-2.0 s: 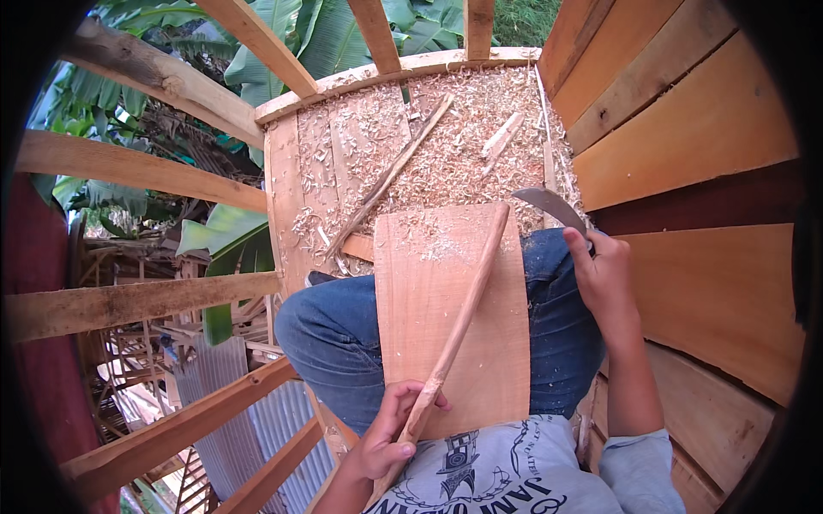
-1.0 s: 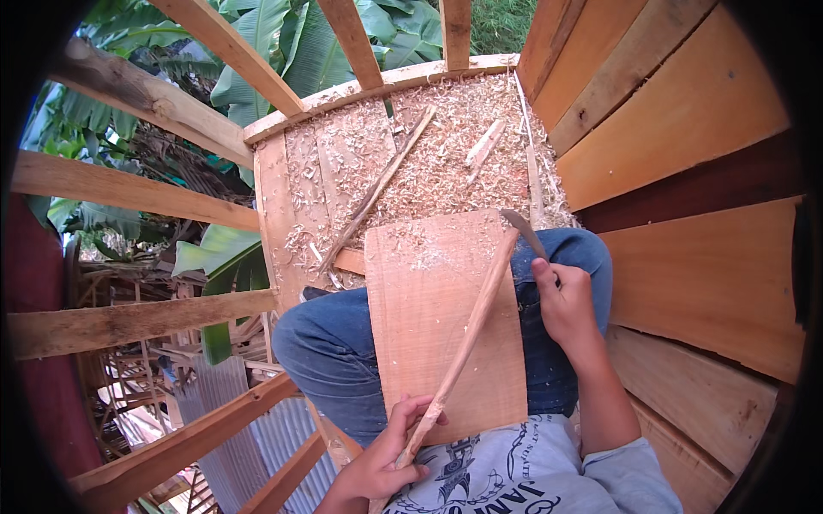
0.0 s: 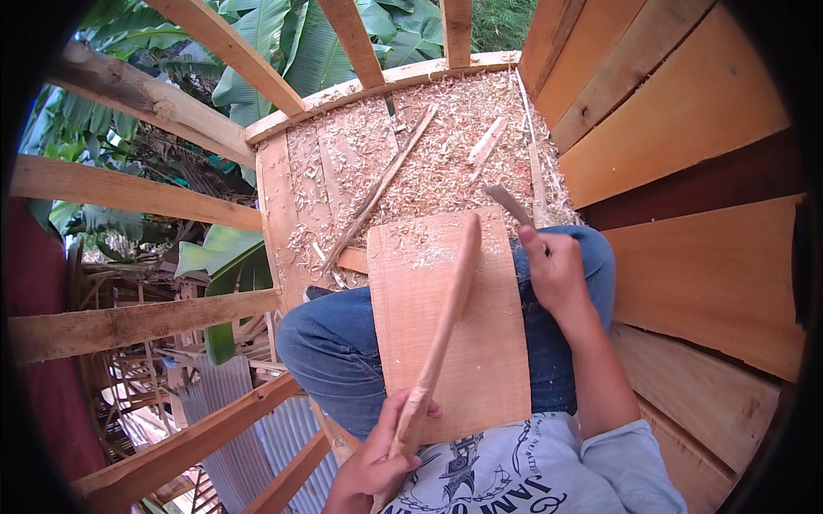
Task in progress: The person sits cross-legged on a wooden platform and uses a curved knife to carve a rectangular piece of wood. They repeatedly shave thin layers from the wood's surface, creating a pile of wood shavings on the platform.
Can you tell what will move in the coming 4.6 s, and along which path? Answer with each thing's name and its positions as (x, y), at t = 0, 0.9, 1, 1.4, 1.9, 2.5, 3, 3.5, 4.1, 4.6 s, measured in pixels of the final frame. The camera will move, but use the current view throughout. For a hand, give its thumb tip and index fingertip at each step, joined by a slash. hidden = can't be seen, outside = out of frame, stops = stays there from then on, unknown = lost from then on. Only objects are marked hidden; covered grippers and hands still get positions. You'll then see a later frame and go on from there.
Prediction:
curved knife: (517, 211) (481, 225) (482, 221) (518, 242) (519, 344) (537, 301) (574, 254) (525, 287) (583, 190) (513, 317)
notched wooden piece being carved: (432, 365) (428, 362) (429, 359) (417, 365) (447, 356) (459, 365) (455, 361) stops
left hand: (419, 466)/(424, 389) (417, 462)/(422, 384) (419, 462)/(423, 384) (415, 459)/(409, 383) (447, 435)/(424, 368) (460, 432)/(437, 369) (460, 428)/(435, 367) (455, 426)/(429, 362) (454, 428)/(428, 365) (455, 423)/(426, 359)
right hand: (518, 233)/(532, 263) (480, 235)/(517, 255) (487, 224)/(519, 247) (512, 258)/(530, 280) (516, 356)/(547, 355) (533, 315)/(580, 316) (570, 276)/(601, 293) (519, 302)/(568, 299) (586, 199)/(621, 237) (514, 330)/(559, 332)

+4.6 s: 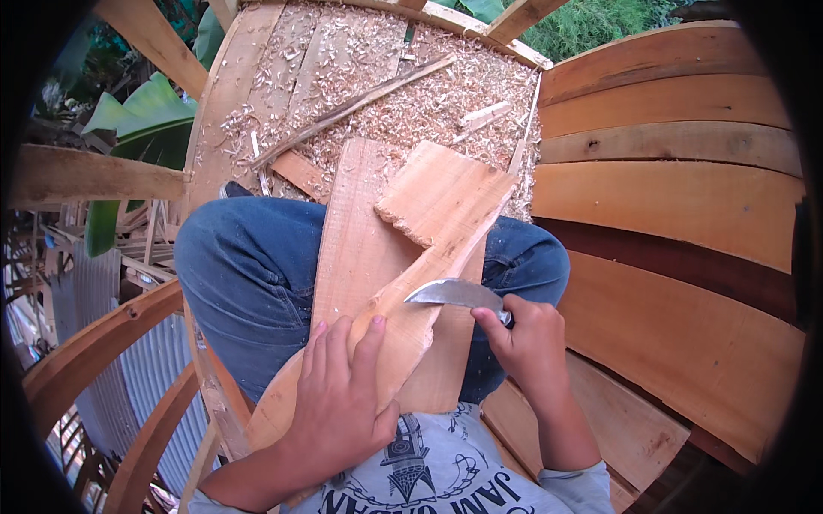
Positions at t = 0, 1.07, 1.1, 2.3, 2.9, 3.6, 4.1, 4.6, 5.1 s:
curved knife: (468, 294) (477, 285) (483, 280) (581, 188) (513, 241) (492, 274) (517, 264) (520, 233) (490, 258)
notched wooden piece being carved: (401, 321) (403, 323) (403, 323) (425, 333) (415, 310) (416, 311) (415, 309) stops
left hand: (387, 400)/(376, 318) (386, 401)/(379, 321) (384, 402)/(378, 322) (397, 408)/(399, 330) (398, 397)/(397, 308) stops
right hand: (471, 309)/(508, 324) (477, 301)/(517, 314) (480, 295)/(520, 308) (585, 202)/(604, 243) (507, 256)/(549, 268) (491, 288)/(530, 303) (512, 287)/(539, 310) (517, 248)/(548, 269) (491, 278)/(530, 292)

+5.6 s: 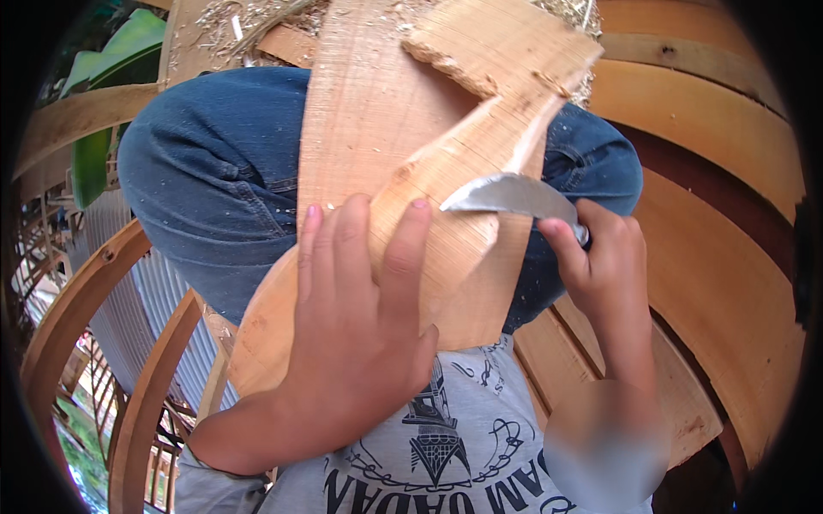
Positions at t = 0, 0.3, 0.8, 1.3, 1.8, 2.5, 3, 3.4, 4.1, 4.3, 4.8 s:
curved knife: (527, 197) (613, 128) (566, 128) (543, 176) (582, 107) (523, 121) (483, 199) (481, 252) (569, 142) (626, 141) (545, 174)
notched wooden piece being carved: (440, 200) (454, 198) (447, 208) (445, 212) (448, 191) (410, 169) (402, 176) (432, 194) (441, 221) (451, 237) (444, 222)
left hand: (414, 318)/(419, 202) (413, 316)/(416, 216) (415, 321)/(411, 250) (412, 325)/(409, 237) (411, 317)/(412, 224) (356, 320)/(347, 211) (363, 383)/(340, 258) (391, 383)/(362, 268) (397, 375)/(386, 283) (388, 388)/(382, 294) (400, 367)/(391, 281)
right hand: (532, 221)/(577, 237) (614, 145)/(636, 182) (574, 150)/(605, 177) (554, 206)/(579, 228) (581, 126)/(608, 160) (533, 163)/(550, 185) (503, 240)/(524, 231) (505, 291)/(535, 283) (581, 170)/(587, 206) (624, 168)/(610, 198) (545, 201)/(569, 229)

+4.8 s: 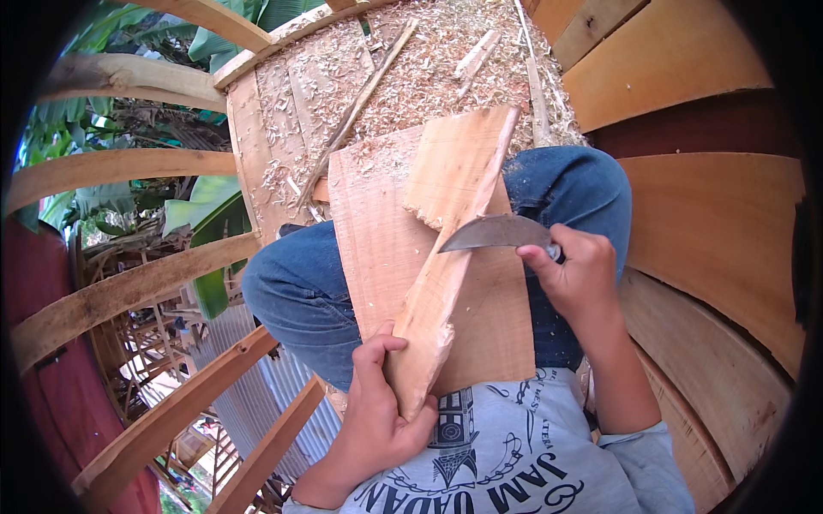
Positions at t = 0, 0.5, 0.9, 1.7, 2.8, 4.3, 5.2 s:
curved knife: (509, 231) (495, 270) (521, 240) (512, 241) (579, 127) (566, 136) (505, 196)
notched wooden piece being carved: (432, 298) (436, 305) (434, 298) (443, 298) (470, 319) (441, 311) (427, 297)
left hand: (425, 398)/(397, 340) (420, 399)/(394, 340) (425, 393)/(400, 338) (439, 399)/(409, 338) (440, 420)/(420, 354) (427, 417)/(398, 351) (425, 409)/(397, 348)
right hand: (508, 255)/(559, 263) (503, 295)/(549, 291) (525, 258)/(574, 263) (511, 263)/(563, 267) (580, 158)/(585, 201) (570, 162)/(587, 199) (499, 221)/(551, 223)

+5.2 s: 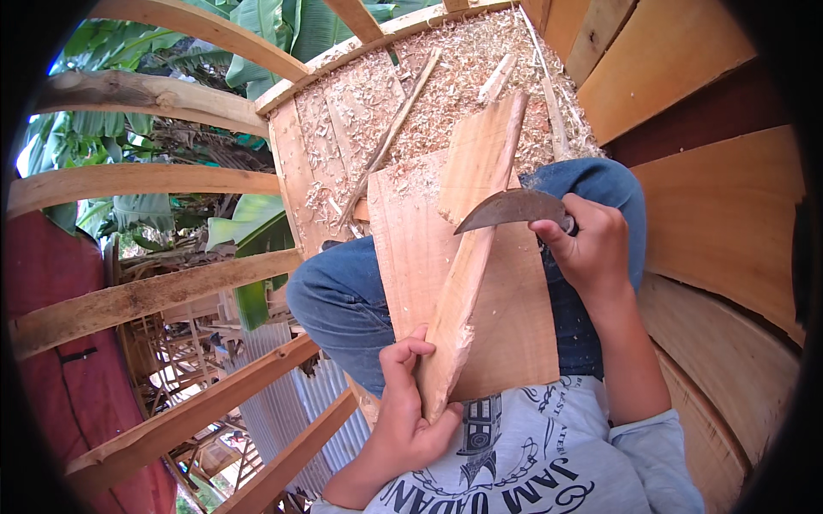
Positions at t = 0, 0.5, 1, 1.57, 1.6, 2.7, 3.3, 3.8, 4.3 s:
curved knife: (525, 206) (595, 157) (502, 304) (515, 230) (517, 230) (632, 107) (629, 118) (617, 118) hidden
notched wooden piece being carved: (457, 298) (487, 320) (457, 296) (452, 292) (453, 292) (327, 282) (332, 227) (304, 245) (277, 255)
left hand: (453, 406)/(428, 344) (465, 422)/(441, 359) (457, 406)/(427, 347) (448, 398)/(422, 340) (448, 401)/(425, 342) (331, 349)/(331, 253) (330, 216)/(302, 196) (303, 254)/(277, 231) (300, 286)/(276, 222)
right hand: (519, 227)/(570, 229) (598, 180)/(597, 232) (504, 323)/(558, 307) (506, 262)/(563, 253) (510, 252)/(567, 245) (612, 135)/(622, 168) (607, 136)/(621, 167) (598, 143)/(613, 172) (565, 205)/(579, 235)

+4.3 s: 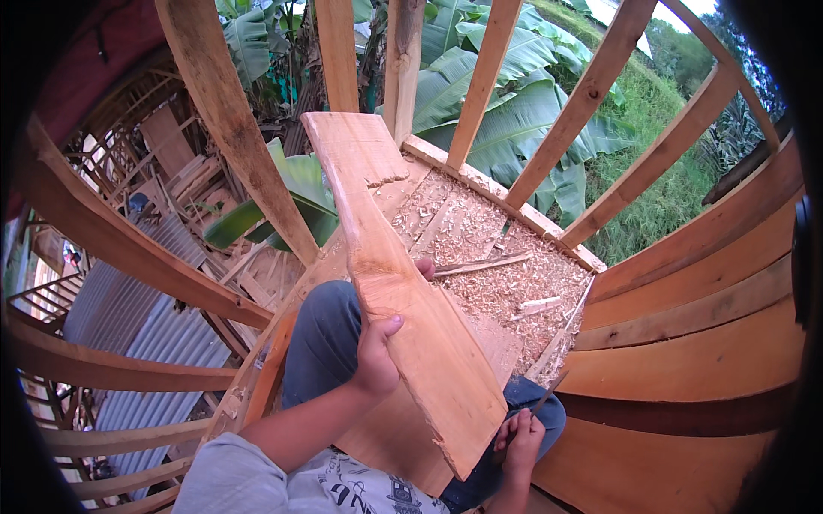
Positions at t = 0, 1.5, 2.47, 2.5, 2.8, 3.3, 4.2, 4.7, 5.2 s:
curved knife: hidden (582, 374) (476, 424) (467, 427) (436, 451) (475, 447) (412, 459) (454, 427) (439, 408)
notched wooden piece being carved: (396, 283) (412, 427) (435, 407) (434, 408) (433, 417) (434, 425) (424, 424) (423, 413) (432, 391)
left hand: (401, 321)/(409, 262) (326, 486)/(361, 467) (338, 472)/(360, 427) (339, 472)/(360, 428) (338, 482)/(363, 433) (340, 483)/(368, 436) (332, 475)/(361, 430) (332, 471)/(359, 428) (351, 443)/(377, 403)
right hand: (524, 406)/(514, 427) (558, 407)/(561, 413) (476, 435)/(469, 445) (464, 440)/(460, 444) (441, 465)/(457, 476) (471, 454)/(498, 469) (450, 449)/(465, 460) (452, 439)/(463, 449) (439, 426)/(448, 433)

